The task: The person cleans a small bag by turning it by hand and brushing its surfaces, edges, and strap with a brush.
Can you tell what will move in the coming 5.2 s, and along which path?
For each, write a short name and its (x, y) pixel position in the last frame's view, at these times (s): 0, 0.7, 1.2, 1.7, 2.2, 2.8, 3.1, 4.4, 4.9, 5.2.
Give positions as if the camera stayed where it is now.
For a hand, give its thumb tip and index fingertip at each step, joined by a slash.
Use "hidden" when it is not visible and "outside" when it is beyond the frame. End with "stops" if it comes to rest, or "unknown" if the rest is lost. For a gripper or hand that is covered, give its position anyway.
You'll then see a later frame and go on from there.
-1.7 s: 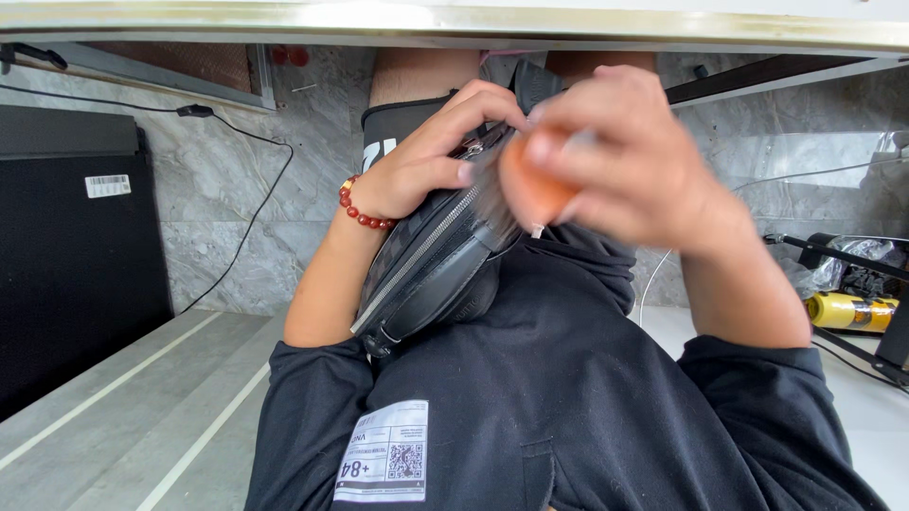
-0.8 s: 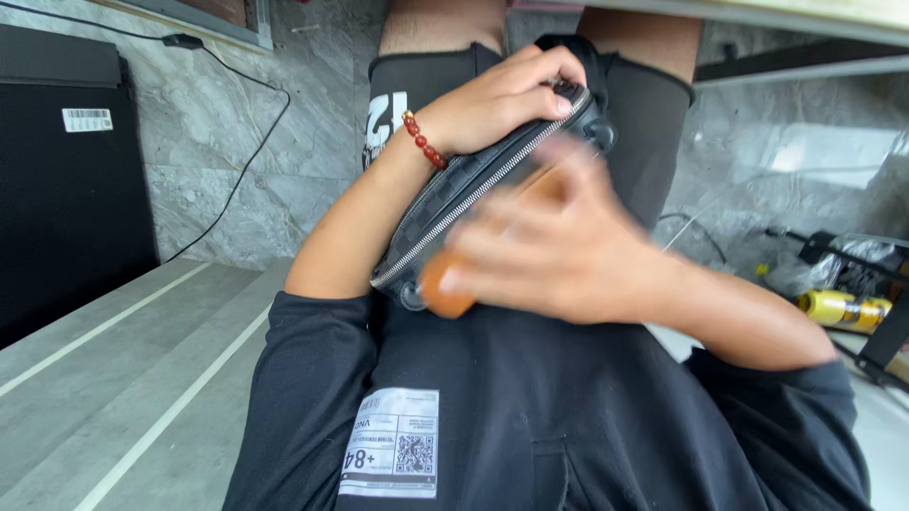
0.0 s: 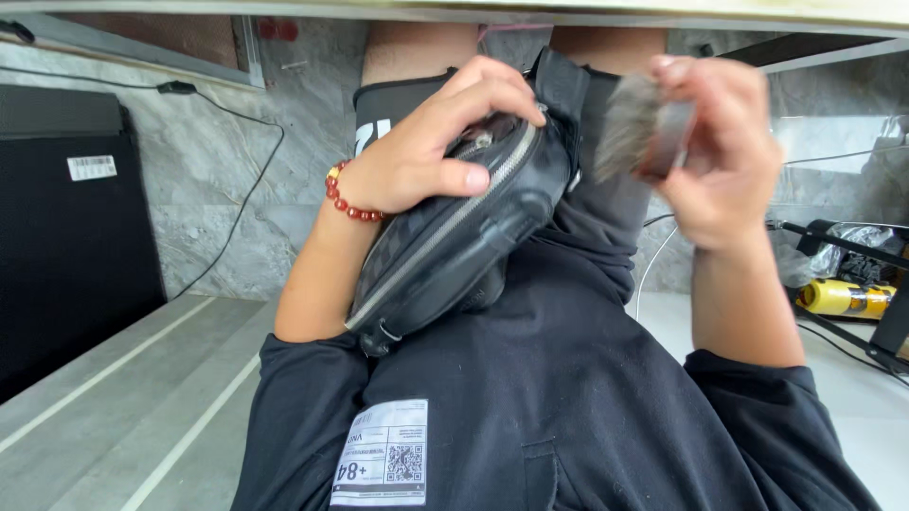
black checkered zip bag: (462, 227) (456, 266) (500, 249) (508, 254) (486, 263) (407, 143) (433, 163) (442, 150) (420, 146) (418, 148)
wooden bristle brush: (650, 131) (593, 212) (647, 96) (668, 116) (636, 215) (537, 238) (543, 241) (585, 40) (487, 207) (503, 198)
left hand: (485, 187)/(526, 125) (522, 226)/(536, 156) (489, 240)/(525, 179) (485, 283)/(538, 211) (456, 348)/(506, 217) (372, 201)/(341, 41) (465, 261)/(373, 62) (482, 257)/(374, 87) (476, 249)/(398, 67) (457, 260)/(398, 72)
right hand: (638, 150)/(680, 66) (558, 279)/(566, 172) (597, 147)/(630, 47) (726, 149)/(651, 58) (661, 274)/(597, 185) (550, 284)/(504, 217) (569, 280)/(514, 230) (538, 114)/(552, 2) (505, 316)/(463, 241) (511, 321)/(474, 250)

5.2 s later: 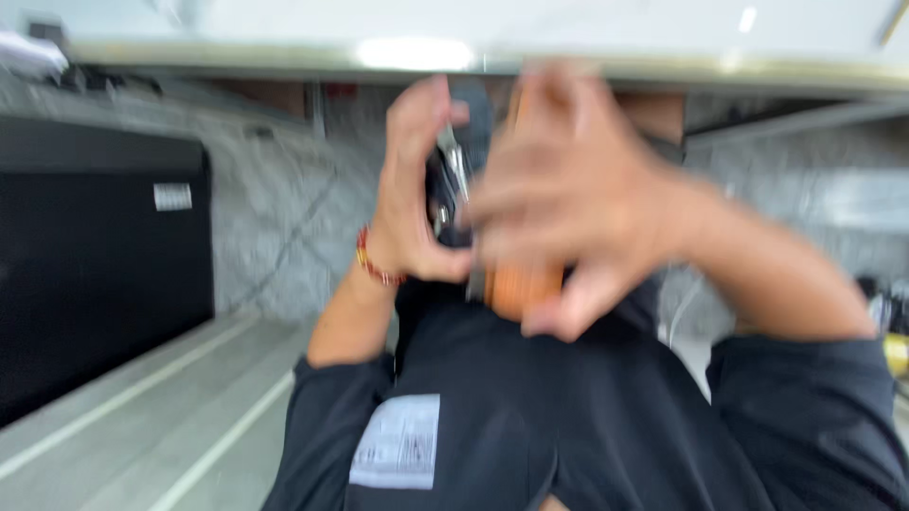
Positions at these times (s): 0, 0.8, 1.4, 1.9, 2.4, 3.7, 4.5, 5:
black checkered zip bag: (457, 173) (483, 196) (491, 157) (488, 183) (510, 190) (527, 138) (513, 152) (510, 164)
wooden bristle brush: (528, 213) (559, 190) (519, 219) (551, 149) (589, 121) (568, 182) (584, 160) (596, 138)
left hand: (486, 272)/(446, 112) (470, 275)/(484, 89) (518, 244)/(472, 120) (521, 240)/(489, 108) (515, 266)/(506, 137) (533, 214)/(511, 133) (536, 235)/(518, 207) (545, 244)/(509, 248)
right hand: (532, 322)/(503, 255) (541, 269)/(523, 179) (496, 245)/(490, 159) (489, 191)/(493, 82) (548, 142)/(567, 43) (515, 286)/(517, 203) (551, 222)/(558, 119) (556, 200)/(543, 99)

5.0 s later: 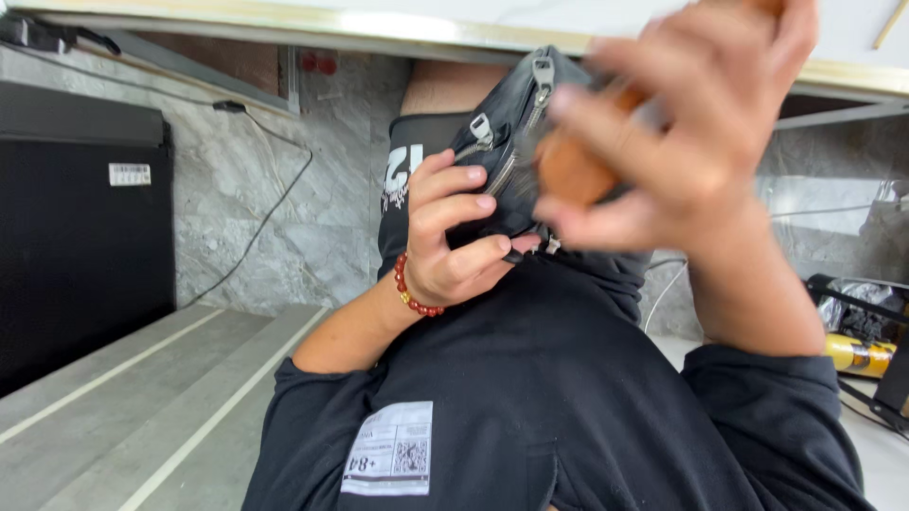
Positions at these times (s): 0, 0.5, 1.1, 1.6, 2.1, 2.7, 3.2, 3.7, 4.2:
black checkered zip bag: (511, 153) (513, 166) (503, 175) (507, 146) (525, 183) (542, 201) (564, 184) (571, 160) (577, 137)
wooden bristle brush: (611, 131) (615, 87) (592, 125) (553, 211) (670, 97) (657, 149) (661, 178) (634, 199) (634, 187)
left hand: (541, 240)/(507, 242) (526, 250)/(497, 261) (504, 237)/(456, 179) (518, 296)/(473, 208) (510, 258)/(460, 211) (541, 266)/(524, 212) (563, 261)/(557, 193) (574, 258)/(553, 172) (570, 235)/(548, 151)
right hand: (563, 195)/(557, 84) (558, 149)/(564, 50) (518, 235)/(527, 137) (516, 322)/(510, 225) (629, 136)/(660, 29) (590, 207)/(611, 79) (600, 231)/(633, 122) (554, 278)/(573, 199) (568, 258)/(588, 178)

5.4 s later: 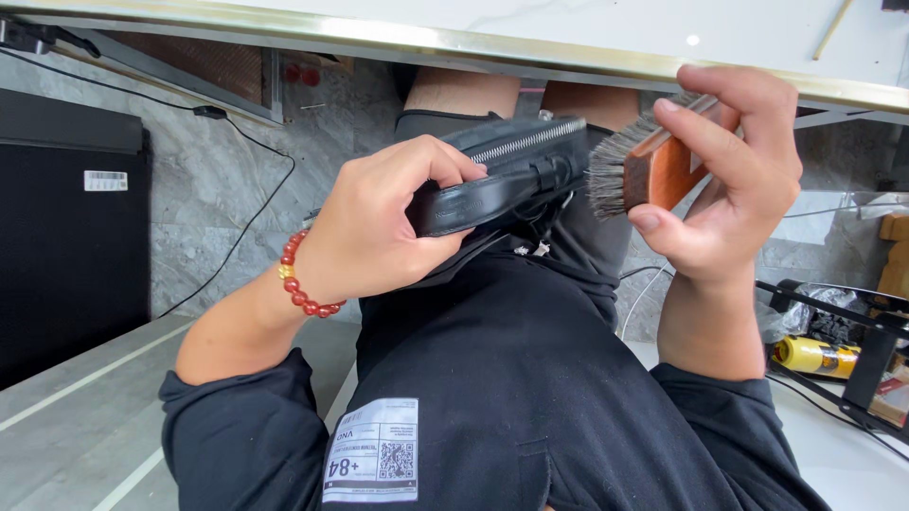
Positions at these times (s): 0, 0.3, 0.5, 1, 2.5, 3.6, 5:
black checkered zip bag: (497, 187) (489, 193) (483, 187) (478, 157) (483, 146) (480, 150) (496, 143)
wooden bristle brush: (665, 159) (613, 189) (569, 187) (516, 206) (513, 170) (492, 176) (490, 182)
left hand: (456, 218)/(445, 187) (474, 201)/(457, 170) (467, 200)/(447, 167) (475, 190)/(438, 165) (447, 248)/(426, 158) (438, 231)/(412, 192) (453, 223)/(439, 202)
right hand: (629, 207)/(667, 111) (569, 214)/(620, 142) (511, 219)/(568, 164) (496, 233)/(499, 182) (506, 214)/(512, 168) (499, 224)/(493, 190) (494, 231)/(494, 200)

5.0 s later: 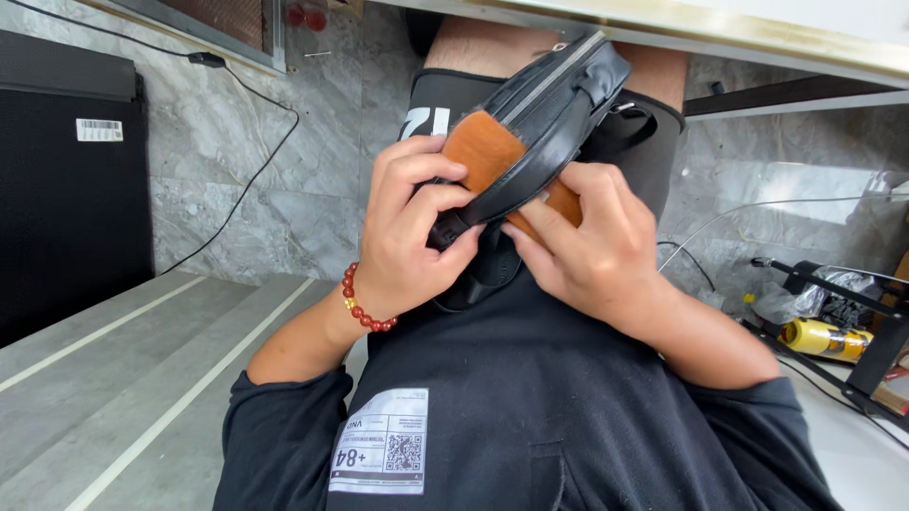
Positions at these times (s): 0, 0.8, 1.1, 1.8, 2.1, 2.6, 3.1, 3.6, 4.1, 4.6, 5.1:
black checkered zip bag: (528, 135) (516, 148) (520, 142) (528, 150) (520, 152) (517, 153) (515, 145) (515, 151) (520, 152) (511, 152) (510, 149)
wooden bristle brush: (518, 177) (547, 204) (554, 190) (551, 218) (593, 176) (608, 164) (577, 194) (611, 171) (663, 171) (587, 190) (570, 193)
left hand: (475, 220)/(462, 198) (494, 235)/(480, 189) (485, 225)/(480, 182) (489, 204)/(487, 153) (487, 200)/(479, 144) (482, 199)/(469, 142) (486, 199)/(466, 149) (490, 204)/(478, 157) (490, 197)/(478, 147) (499, 169)/(469, 160) (488, 156)/(461, 153)
right hand: (519, 231)/(523, 199) (534, 250)/(550, 217) (552, 232)/(559, 200) (563, 252)/(557, 228) (581, 203)/(592, 185) (587, 193)/(607, 167) (569, 220)/(575, 202) (592, 198)/(611, 178) (648, 210)/(710, 155) (575, 216)/(597, 191) (555, 215)/(574, 196)

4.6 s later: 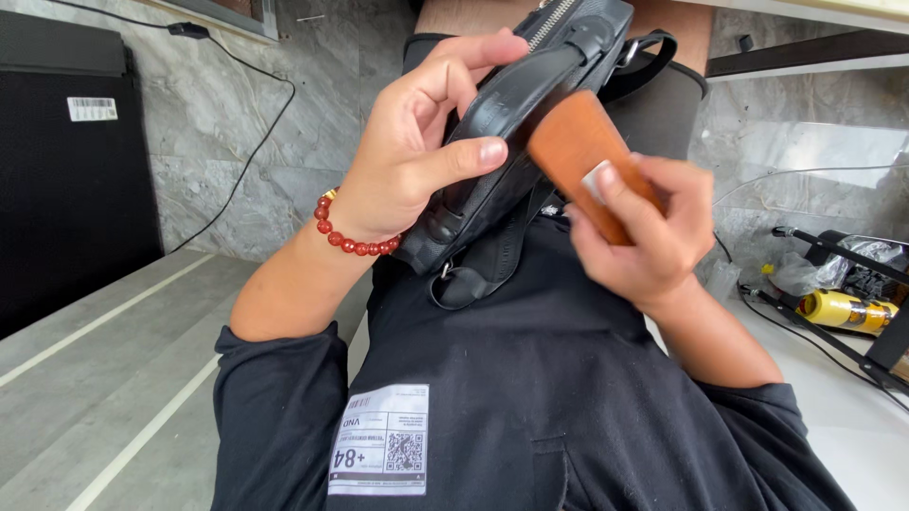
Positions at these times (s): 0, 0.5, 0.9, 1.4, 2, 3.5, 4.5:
black checkered zip bag: (511, 131) (510, 127) (536, 125) (452, 151) (468, 150) (474, 132) (491, 168)
wooden bristle brush: (594, 170) (576, 173) (784, 101) (592, 132) (506, 145) (525, 173) (483, 146)
left hand: (498, 150)/(466, 140) (486, 136)/(457, 133) (472, 237)/(471, 196) (433, 218)/(429, 250) (481, 227)/(482, 247) (488, 208)/(480, 230) (499, 191)/(325, 99)
right hand: (580, 197)/(604, 171) (558, 197)/(580, 177) (744, 175)/(825, 116) (617, 186)/(627, 98) (519, 202)/(517, 137) (533, 235)/(520, 184) (496, 207)/(478, 133)

